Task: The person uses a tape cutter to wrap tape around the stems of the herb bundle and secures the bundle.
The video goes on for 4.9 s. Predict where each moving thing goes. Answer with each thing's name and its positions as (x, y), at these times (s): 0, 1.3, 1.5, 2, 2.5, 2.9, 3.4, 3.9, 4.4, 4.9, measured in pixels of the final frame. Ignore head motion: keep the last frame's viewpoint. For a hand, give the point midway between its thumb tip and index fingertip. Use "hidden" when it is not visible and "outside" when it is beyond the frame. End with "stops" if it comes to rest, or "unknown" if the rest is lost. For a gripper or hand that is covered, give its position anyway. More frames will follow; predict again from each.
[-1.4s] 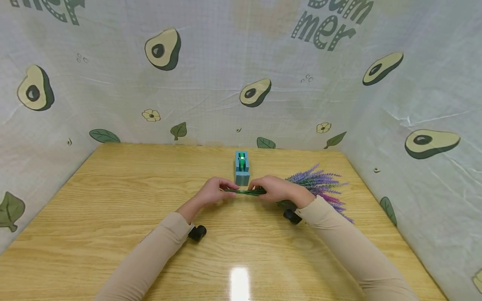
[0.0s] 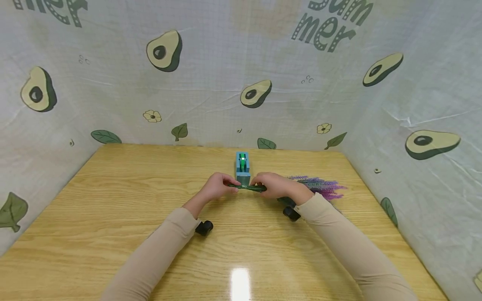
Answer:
left hand: (240, 190) (241, 186) (241, 183) (239, 184) (241, 180) (240, 182) (240, 180) (242, 177) (241, 179) (245, 193)

